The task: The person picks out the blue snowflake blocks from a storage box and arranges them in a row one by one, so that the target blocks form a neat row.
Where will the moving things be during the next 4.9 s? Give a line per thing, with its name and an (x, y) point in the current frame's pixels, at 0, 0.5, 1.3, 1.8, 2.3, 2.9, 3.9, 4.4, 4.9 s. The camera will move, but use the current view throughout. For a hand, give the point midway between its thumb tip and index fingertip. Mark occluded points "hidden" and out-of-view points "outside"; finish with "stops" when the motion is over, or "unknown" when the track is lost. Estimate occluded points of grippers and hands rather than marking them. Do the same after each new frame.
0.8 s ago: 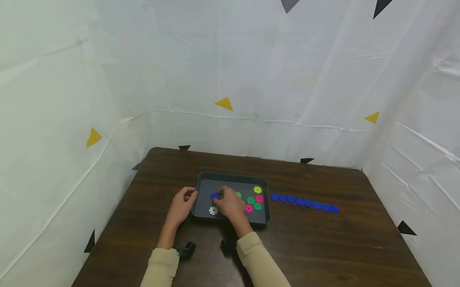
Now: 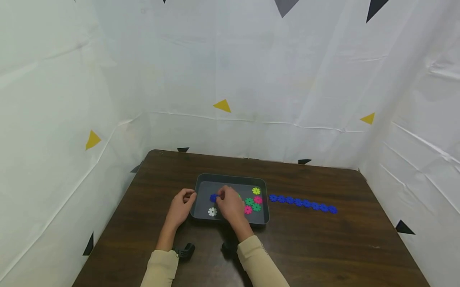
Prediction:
blue snowflake block: (213, 198) (215, 197) (226, 195) (234, 194) (247, 192) (266, 191) (305, 194) (321, 198) (334, 202)
right hand: (220, 194) (221, 196) (232, 192) (239, 191) (251, 189) (270, 188) (309, 191) (324, 197) (337, 201)

